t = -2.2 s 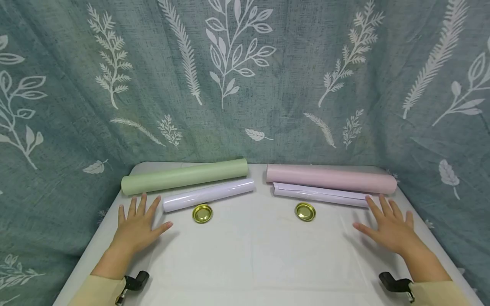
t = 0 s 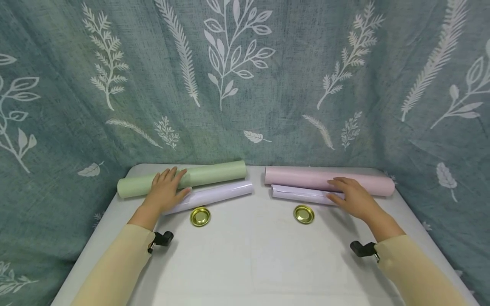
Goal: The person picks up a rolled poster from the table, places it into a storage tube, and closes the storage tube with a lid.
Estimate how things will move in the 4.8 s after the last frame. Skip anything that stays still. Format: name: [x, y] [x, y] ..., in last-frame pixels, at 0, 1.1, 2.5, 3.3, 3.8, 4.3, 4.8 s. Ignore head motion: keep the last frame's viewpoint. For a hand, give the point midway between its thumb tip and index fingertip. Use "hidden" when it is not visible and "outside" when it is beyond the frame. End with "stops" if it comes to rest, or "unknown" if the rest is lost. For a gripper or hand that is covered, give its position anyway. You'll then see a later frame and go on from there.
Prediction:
light green storage tube: [184, 178] [184, 178] [183, 184] [174, 182] [168, 184] [173, 190] [179, 193]
rolled lavender poster: [320, 196] [320, 196] [323, 198] [328, 193] [330, 189] [328, 185] [323, 184]
left hand: [196, 177] [203, 169] [205, 177] [198, 174] [191, 177] [197, 186] [202, 190]
right hand: [330, 187] [319, 189] [321, 195] [324, 191] [326, 188] [325, 183] [320, 182]

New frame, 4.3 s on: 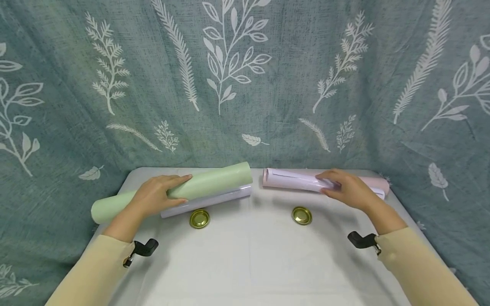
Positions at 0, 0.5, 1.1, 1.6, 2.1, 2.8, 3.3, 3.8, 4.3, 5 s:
light green storage tube: [173, 191] [180, 195] [187, 201] [190, 204] [193, 205] hidden hidden [191, 208] stops
rolled lavender poster: [325, 185] [320, 184] [310, 186] [298, 187] [286, 192] [281, 193] stops
left hand: [196, 188] [202, 191] [208, 198] [210, 201] [213, 203] unknown
right hand: [321, 184] [317, 183] [307, 187] [296, 188] [286, 191] [293, 187] [320, 181] [321, 188] [309, 189] [295, 192]

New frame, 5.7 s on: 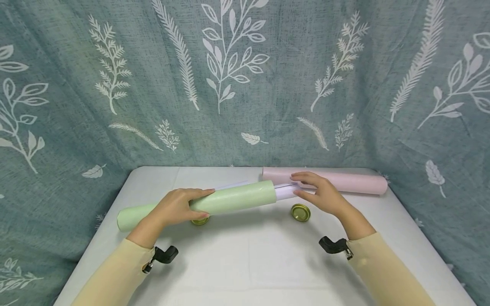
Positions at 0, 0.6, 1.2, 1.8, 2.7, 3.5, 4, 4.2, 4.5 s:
right hand: [296, 185] [300, 187] [290, 191] [283, 193] [300, 192] [304, 202] [302, 206] stops

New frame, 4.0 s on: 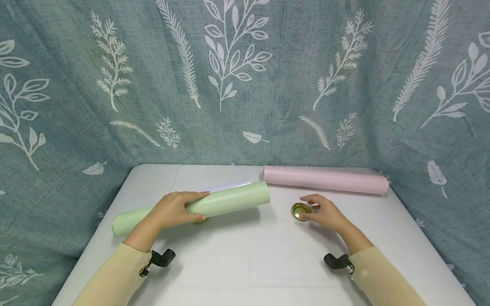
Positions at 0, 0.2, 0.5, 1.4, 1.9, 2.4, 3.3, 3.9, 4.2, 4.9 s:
light green storage tube: [191, 207] [191, 208] [192, 208] [192, 209] [192, 210] [193, 212] [196, 212] [198, 210] stops
round gold lid: [301, 212] [301, 211] [301, 211] [303, 210] [303, 203] [303, 199] [292, 193] [284, 193] [281, 194] [279, 195]
right hand: [303, 205] [303, 207] [302, 208] [302, 207] [302, 201] [302, 196] [293, 191] [286, 191] [284, 192] [281, 194]

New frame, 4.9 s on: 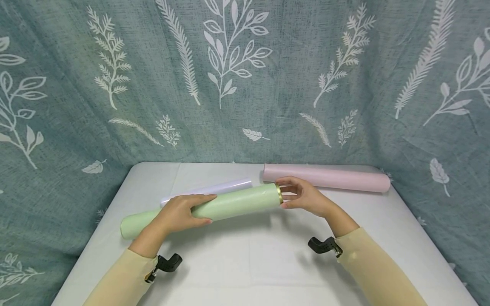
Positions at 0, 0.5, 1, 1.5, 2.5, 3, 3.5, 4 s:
light green storage tube: [201, 210] [202, 211] [202, 211] [204, 211] [200, 204] [198, 198] [186, 187] [182, 178]
left hand: [221, 207] [221, 208] [222, 208] [224, 208] [221, 202] [219, 195] [210, 183] [205, 173]
right hand: [282, 193] [282, 192] [283, 193] [283, 193] [281, 190] [284, 182] [298, 175] [312, 167]

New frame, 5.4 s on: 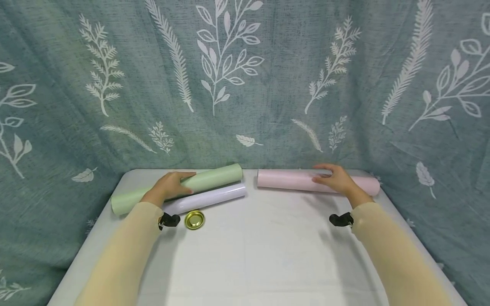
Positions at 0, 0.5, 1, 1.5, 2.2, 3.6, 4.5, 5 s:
pink storage tube: [318, 182] [318, 182] [318, 182] [318, 181] [318, 181] [321, 189] [317, 196] [314, 199]
left hand: [202, 181] [201, 180] [203, 182] [202, 190] [196, 198] [192, 201] [191, 205] [197, 206]
right hand: [316, 172] [315, 174] [311, 176] [310, 177] [309, 179] [312, 186] [308, 195] [306, 197]

